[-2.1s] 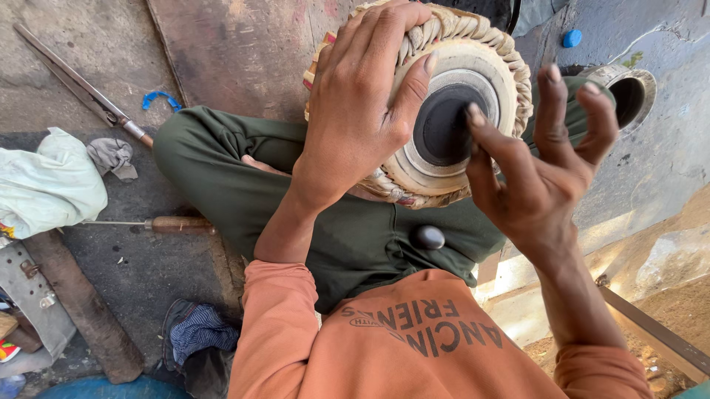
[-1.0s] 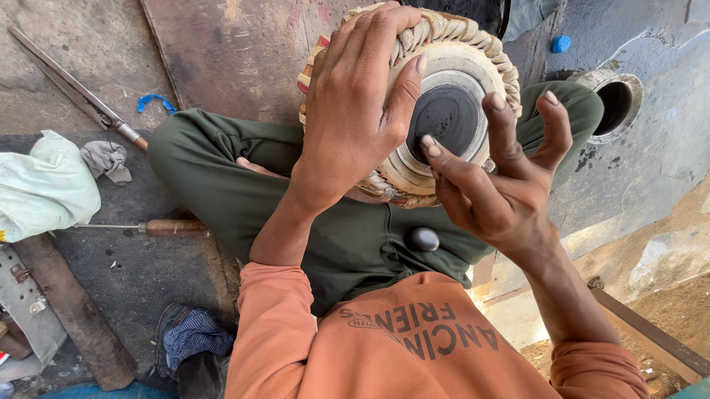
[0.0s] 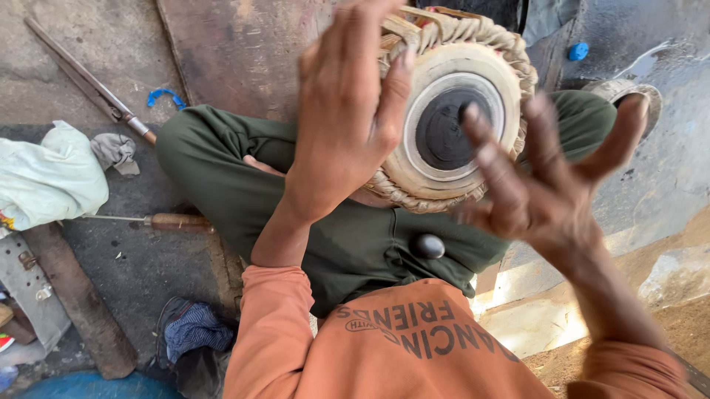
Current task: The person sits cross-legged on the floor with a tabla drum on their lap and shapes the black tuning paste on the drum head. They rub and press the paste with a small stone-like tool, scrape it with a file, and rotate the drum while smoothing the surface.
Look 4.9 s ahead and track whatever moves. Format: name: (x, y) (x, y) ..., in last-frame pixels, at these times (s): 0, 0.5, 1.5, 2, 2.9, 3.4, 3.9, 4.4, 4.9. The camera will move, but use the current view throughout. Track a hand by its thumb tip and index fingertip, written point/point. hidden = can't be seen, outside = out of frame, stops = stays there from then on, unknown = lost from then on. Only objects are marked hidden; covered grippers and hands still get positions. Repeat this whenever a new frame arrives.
tabla drum: (439, 109) (438, 112) (430, 113) (434, 112) (432, 109) (431, 107) (427, 106) (423, 109) (423, 110)
left hand: (408, 55)/(399, 14) (416, 58)/(403, 16) (432, 61)/(420, 20) (433, 63)/(418, 24) (429, 66)/(408, 37) (417, 57)/(402, 13) (421, 65)/(410, 12) (420, 65)/(411, 25) (423, 58)/(411, 19)
right hand: (448, 202)/(465, 132) (491, 171)/(466, 154) (499, 149)/(466, 133) (470, 169)/(456, 152) (456, 163)/(442, 141) (538, 137)/(610, 103) (474, 164)/(466, 133) (482, 152)/(465, 121) (470, 165)/(449, 148)

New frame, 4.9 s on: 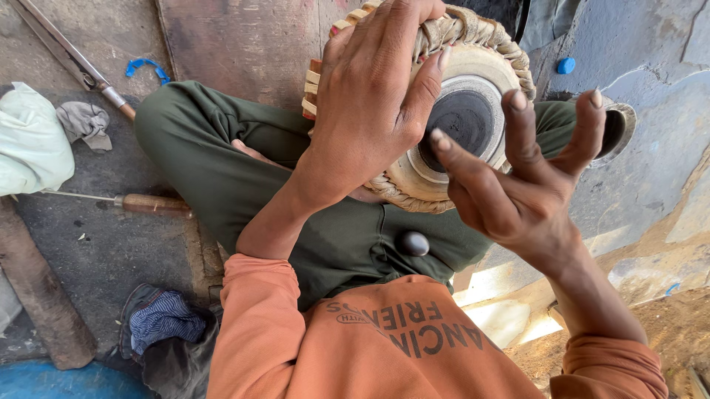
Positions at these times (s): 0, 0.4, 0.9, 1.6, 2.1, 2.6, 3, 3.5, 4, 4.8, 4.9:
tabla drum: (435, 107) (435, 108) (433, 107) (435, 109) (438, 113) (434, 113) (437, 112) (436, 113) (435, 115) (422, 113) (422, 114)
left hand: (440, 54)/(435, 12) (440, 54)/(437, 8) (440, 52)/(439, 10) (432, 56)/(433, 18) (427, 49)/(421, 23) (423, 61)/(417, 28) (431, 52)/outside (422, 61)/(434, 18) (369, 41)/(355, 62) (409, 49)/outside (410, 46)/outside
right hand: (468, 167)/(450, 148) (483, 159)/(470, 142) (471, 154)/(466, 125) (465, 159)/(456, 133) (455, 177)/(442, 158) (482, 150)/(482, 126) (449, 173)/(440, 156) (496, 146)/(525, 116) (418, 215)/(413, 162) (469, 145)/(452, 140) (460, 161)/(446, 149)

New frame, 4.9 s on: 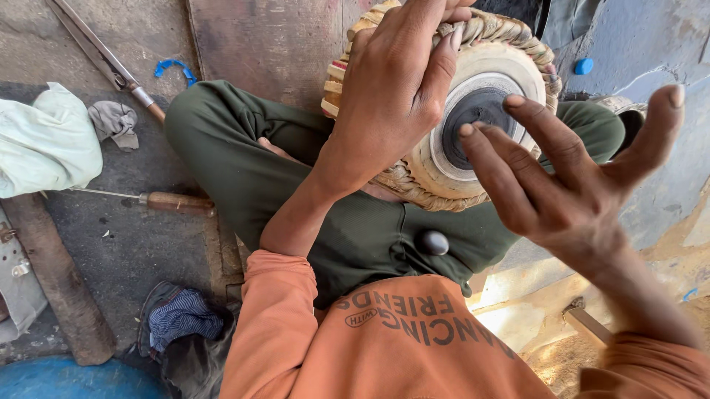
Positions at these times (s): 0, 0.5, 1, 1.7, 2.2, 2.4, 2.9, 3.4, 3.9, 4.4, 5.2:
tabla drum: (457, 107) (454, 106) (460, 104) (463, 102) (457, 102) (460, 101) (459, 102) (465, 101) (477, 103) (466, 104) (466, 104)
left hand: (447, 41)/outside (464, 52)/(462, 23) (476, 46)/(474, 14) (467, 54)/(459, 26) (477, 48)/(459, 28) (467, 55)/(459, 22) (471, 50)/(452, 30) (465, 46)/(455, 28) (446, 45)/(433, 0) (460, 55)/(463, 22) (460, 50)/(471, 8)
right hand: (491, 155)/(476, 144) (489, 171)/(485, 132) (502, 160)/(491, 136) (504, 153)/(494, 137) (489, 162)/(474, 142) (505, 155)/(504, 133) (479, 165)/(461, 143) (564, 144)/(623, 111) (528, 135)/(536, 104) (503, 174)/(482, 155) (486, 173)/(476, 157)

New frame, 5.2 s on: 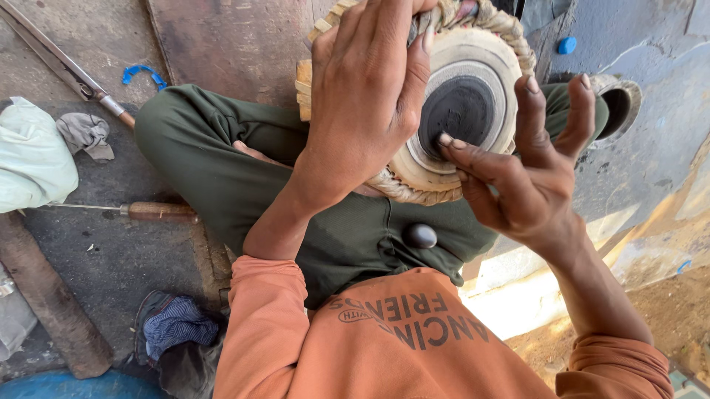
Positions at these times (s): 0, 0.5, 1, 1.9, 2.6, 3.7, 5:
left hand: (423, 43)/outside (425, 42)/(430, 9) (426, 38)/(432, 4) (422, 44)/(429, 11) (437, 44)/outside stops
right hand: (464, 166)/(452, 151) (486, 138)/(484, 117) (470, 146)/(445, 118) (474, 134)/(476, 109) (460, 149)/(447, 136) (463, 146)/(442, 127) (467, 157)/(461, 143)

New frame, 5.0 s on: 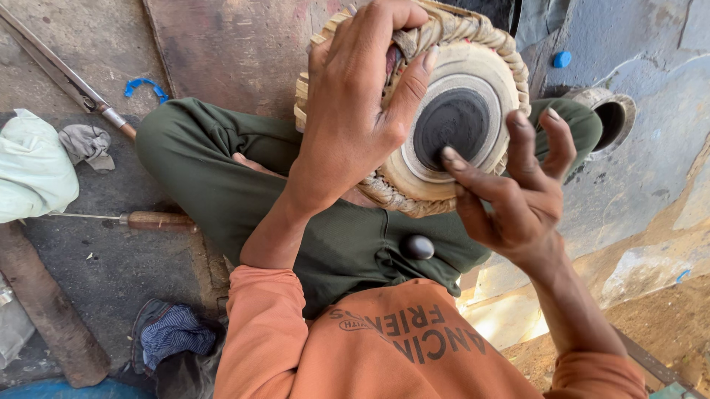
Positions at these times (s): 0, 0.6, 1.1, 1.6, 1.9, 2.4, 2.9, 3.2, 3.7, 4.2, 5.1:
flat metal file: (516, 19) (516, 19) (516, 19) (516, 19) (516, 19) (523, 18) (669, 276) (676, 253) (613, 229) (629, 250) (619, 271)
left hand: (428, 61)/(418, 30) (428, 63)/(418, 33) (406, 32)/(410, 36) (414, 40)/(416, 36) (401, 43)/(414, 27) (398, 45)/(407, 30) (577, 274)/(566, 224) (581, 263)/(546, 246) (550, 257)/(507, 228) (544, 268)/(499, 235) (537, 279)/(492, 238)
right hand: (461, 171)/(455, 158) (478, 163)/(476, 141) (418, 246)/(477, 167) (437, 208)/(481, 148) (546, 43)/(555, 44) (503, 49)/(516, 50) (602, 227)/(592, 226) (592, 273)/(596, 244) (608, 240)/(589, 196) (588, 270)/(655, 221) (576, 266)/(621, 271)

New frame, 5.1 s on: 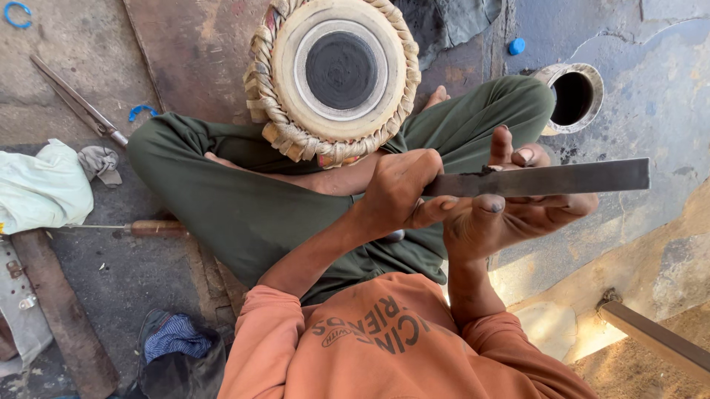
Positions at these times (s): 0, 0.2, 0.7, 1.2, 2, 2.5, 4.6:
flat metal file: (535, 181) (538, 184) (521, 214) (509, 220) (536, 174) (554, 139) (553, 149)
left hand: (457, 203)/(423, 182) (458, 205)/(430, 184) (443, 214)/(416, 187) (429, 215)/(409, 187) (463, 189)/(442, 180) (481, 182)/(478, 177) (486, 57)/(487, 19)
right hand: (494, 185)/(551, 189) (506, 197)/(568, 194) (489, 239)/(479, 148) (487, 230)/(483, 173) (538, 187)/(537, 178) (537, 164)/(538, 169) (563, 145)/(564, 156)

